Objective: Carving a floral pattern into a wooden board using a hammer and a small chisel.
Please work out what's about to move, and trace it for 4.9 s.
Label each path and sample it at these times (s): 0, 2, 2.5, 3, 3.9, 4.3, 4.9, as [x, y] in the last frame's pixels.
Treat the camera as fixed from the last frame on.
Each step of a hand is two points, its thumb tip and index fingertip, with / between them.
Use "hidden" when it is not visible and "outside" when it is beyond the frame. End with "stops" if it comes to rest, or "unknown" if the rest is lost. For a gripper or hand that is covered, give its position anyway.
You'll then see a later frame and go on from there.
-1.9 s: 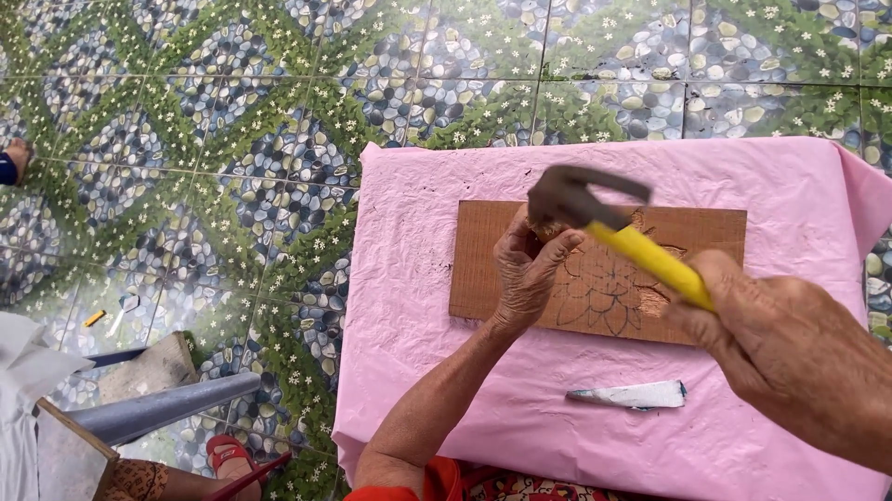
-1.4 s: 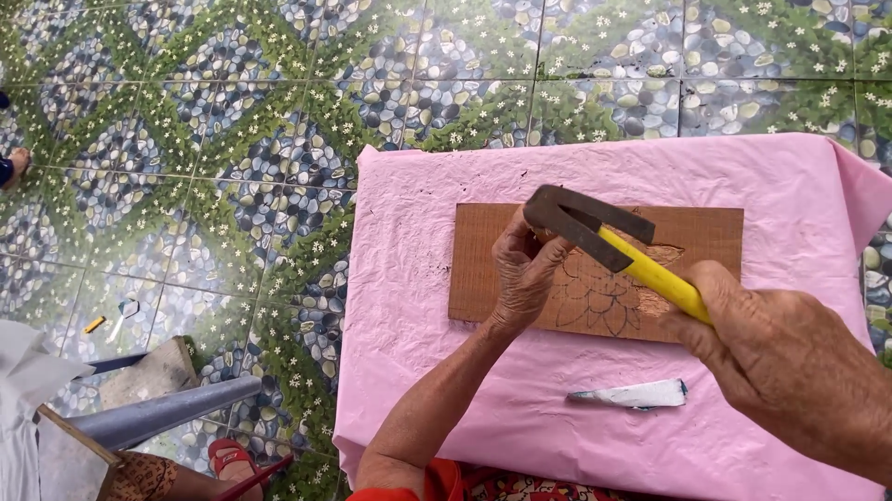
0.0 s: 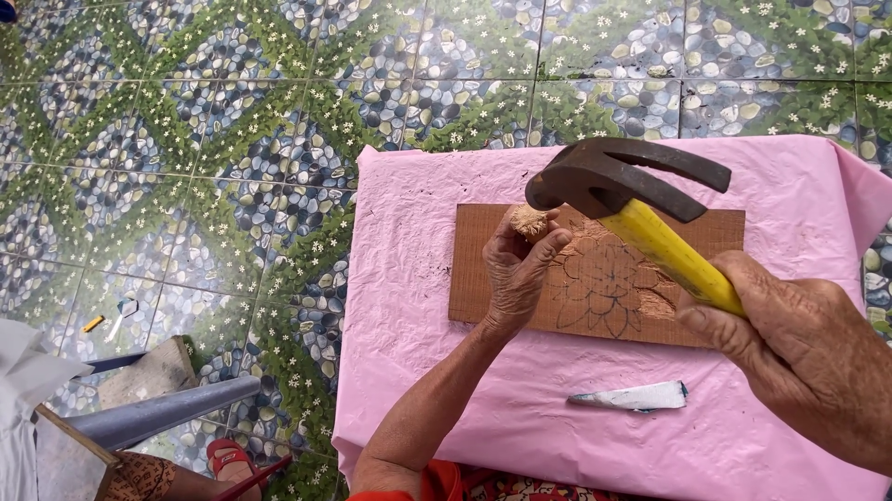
claw hammer with yellow and black handle: [676, 257] hidden hidden hidden [687, 288] stops
small chisel with wooden handle: [534, 232] [347, 345] [351, 345] [335, 343] [524, 197] [519, 187] [523, 181]
left hand: [565, 234]/[554, 212] [367, 341]/[355, 346] [368, 338]/[356, 345] [348, 335]/[334, 332] [541, 172]/[542, 182] [536, 150]/[527, 160] [539, 141]/[527, 157]

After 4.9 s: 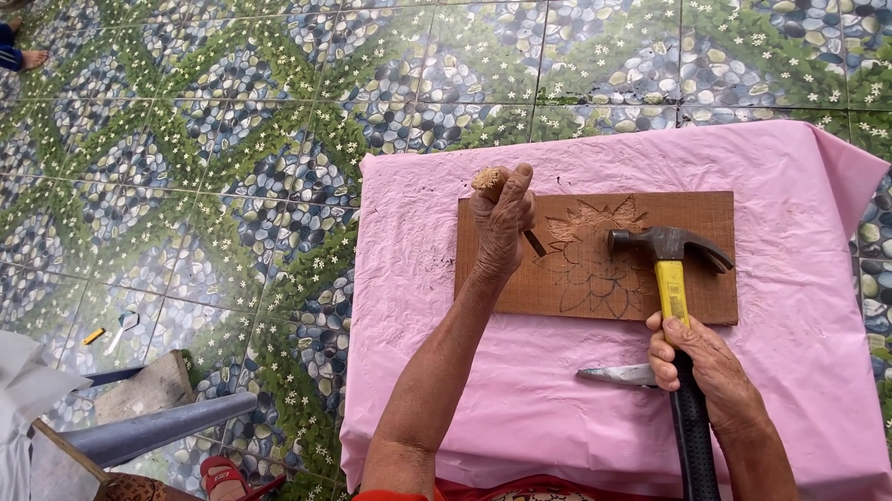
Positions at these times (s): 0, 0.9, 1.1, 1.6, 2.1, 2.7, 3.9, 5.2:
claw hammer with yellow and black handle: [676, 309] [676, 309] [684, 293] [668, 242] [641, 255] [718, 234] [677, 242] [673, 245]
small chisel with wooden handle: [511, 209] [517, 211] [522, 218] [540, 229] [536, 233] [516, 226] stops
left hand: [527, 171]/[515, 185] [542, 178]/[527, 199] [559, 192]/[542, 214] [579, 215]/[563, 232] [575, 218]/[559, 240] [548, 201]/[529, 222] [554, 209]/[536, 226] [546, 212]/[529, 223]
right hand: [668, 321]/[651, 324] [665, 322]/[653, 324] [667, 315]/[664, 314] [677, 294]/[678, 240] [670, 291]/[681, 268] [715, 280]/[729, 289] [685, 286]/[712, 298] [678, 290]/[691, 292]

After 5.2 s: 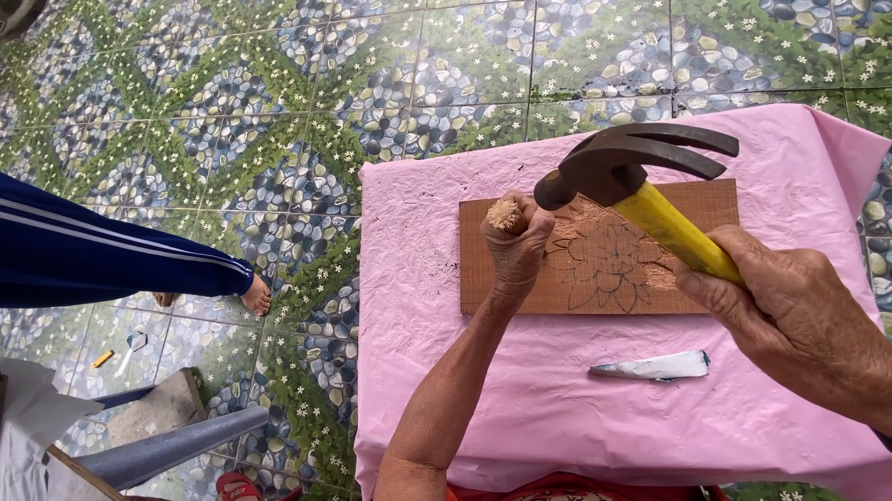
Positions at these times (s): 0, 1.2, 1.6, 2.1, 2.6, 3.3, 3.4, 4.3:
claw hammer with yellow and black handle: [679, 237] [697, 249] [694, 262] [675, 303] [662, 308] [661, 307] [661, 314] [664, 307]
small chisel with wooden handle: [513, 225] [529, 225] [526, 226] [504, 230] [498, 229] [500, 212] [509, 216] [512, 203]
left hand: [548, 210]/[532, 223] [570, 215]/[552, 227] [565, 205]/[556, 216] [518, 197]/[512, 199] [507, 194]/[494, 200] [513, 174]/[508, 198] [522, 171]/[511, 199] [523, 155]/[515, 176]
right hand: [687, 281]/[700, 282] [694, 286]/[682, 291] [683, 276]/[697, 303] [661, 307]/[655, 317] [655, 316]/[644, 324] [652, 315]/[629, 313] stops

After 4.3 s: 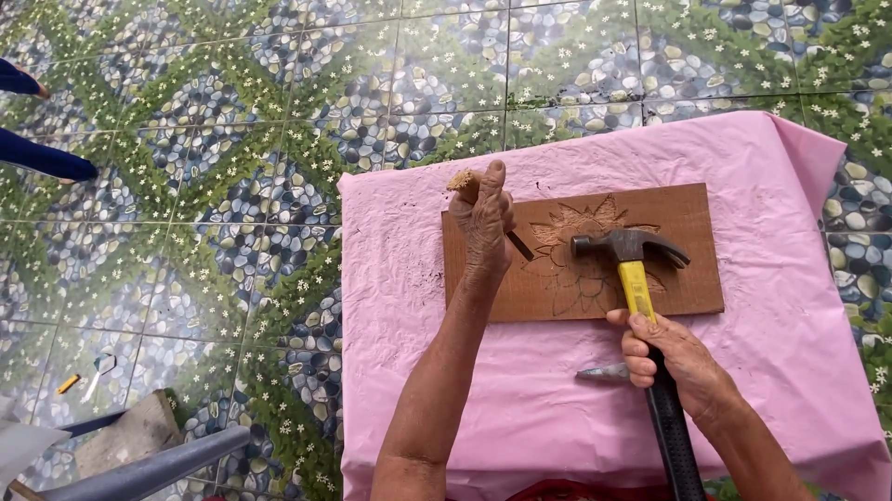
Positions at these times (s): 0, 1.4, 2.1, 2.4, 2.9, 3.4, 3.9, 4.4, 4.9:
claw hammer with yellow and black handle: [641, 309] [641, 310] [645, 303] [674, 245] [645, 247] [667, 238] [686, 246] [642, 255] [637, 250]
small chisel with wooden handle: [491, 213] [494, 216] [494, 217] [510, 228] [518, 232] [517, 234] [500, 231] stops
left hand: [500, 166]/[492, 187] [508, 172]/[490, 198] [512, 180]/[499, 206] [543, 200]/[532, 217] [555, 213]/[539, 244] [557, 220]/[539, 233] [541, 214]/[520, 233] [549, 213]/[540, 197] [535, 213]/[529, 225]
right hand: [633, 320]/[608, 318] [633, 321]/[609, 319] [634, 317]/[616, 315] [660, 269]/[635, 255] [648, 295]/[651, 240] [668, 290]/[661, 255] [673, 282]/[653, 266] [632, 290]/[620, 271] [629, 284]/[609, 266]

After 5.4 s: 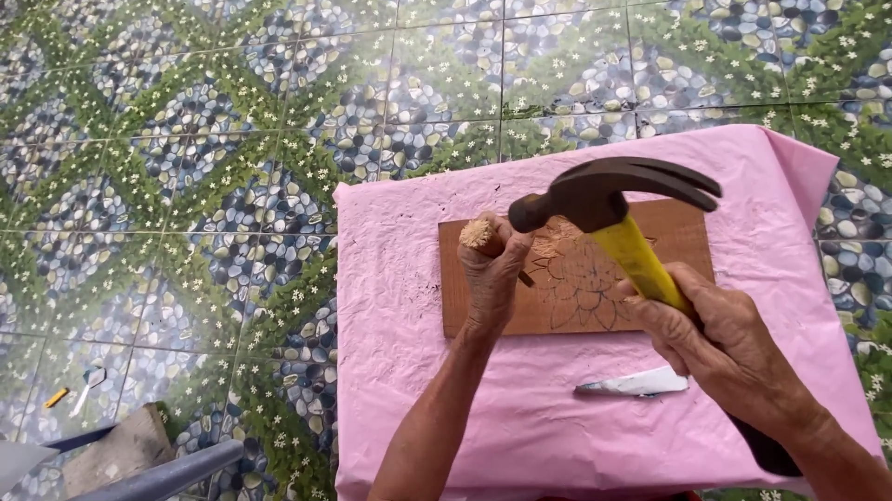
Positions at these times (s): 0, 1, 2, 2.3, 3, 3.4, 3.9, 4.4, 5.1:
claw hammer with yellow and black handle: [648, 271] [637, 285] [625, 273] [627, 276] [627, 275] [627, 275] [626, 276] [619, 272] [642, 279]
small chisel with wooden handle: [496, 250] [506, 249] [493, 238] [489, 236] [487, 231] [486, 232] [487, 233] [510, 254] [512, 256]
left hand: [527, 230]/[510, 246] [542, 229]/[531, 239] [525, 220]/[508, 227] [515, 211]/[505, 229] [511, 207]/[494, 225] [512, 208]/[499, 224] [510, 208]/[507, 218] [556, 238]/[547, 242] [550, 244]/[537, 249]
right hand: [642, 310]/[616, 295] [632, 310]/[611, 303] [623, 312]/[605, 292] [625, 312]/[605, 293] [624, 311]/[605, 293] [628, 309]/[607, 293] [627, 308]/[609, 291] [648, 308]/[625, 244] [649, 323]/[647, 250]

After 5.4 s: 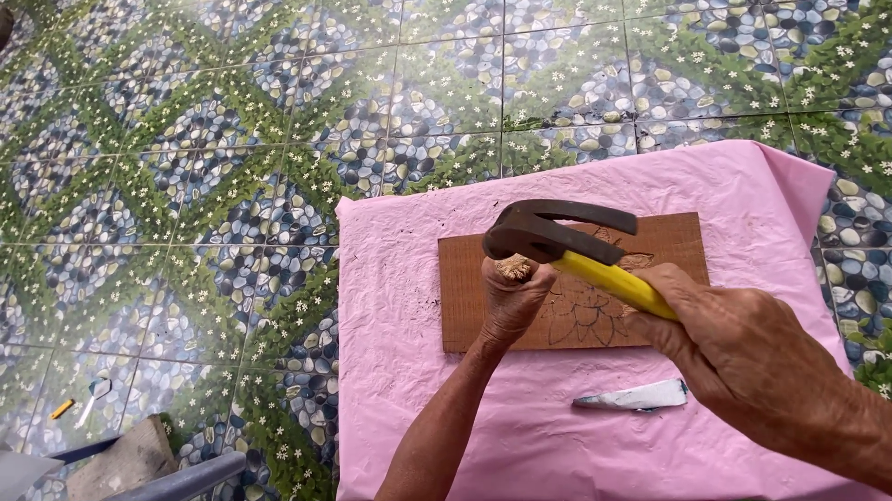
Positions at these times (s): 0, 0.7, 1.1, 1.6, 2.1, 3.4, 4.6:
claw hammer with yellow and black handle: [620, 283] [698, 315] [647, 301] [673, 309] [695, 314] [657, 361] [646, 360]
small chisel with wooden handle: [514, 273] [530, 278] [527, 279] [489, 261] [492, 263] [483, 263] [489, 257]
left hand: [547, 268]/[531, 280] [563, 265]/[557, 276] [559, 271]/[544, 285] [527, 250]/[503, 250] [525, 244]/[507, 264] [512, 239]/[495, 261] [518, 236]/[499, 257]
right hand: [647, 323]/[627, 269] [680, 352]/[677, 301] [659, 344]/[656, 314] [680, 361]/[665, 305] [699, 359]/[681, 340] [654, 377]/[634, 376] [646, 376]/[627, 377]

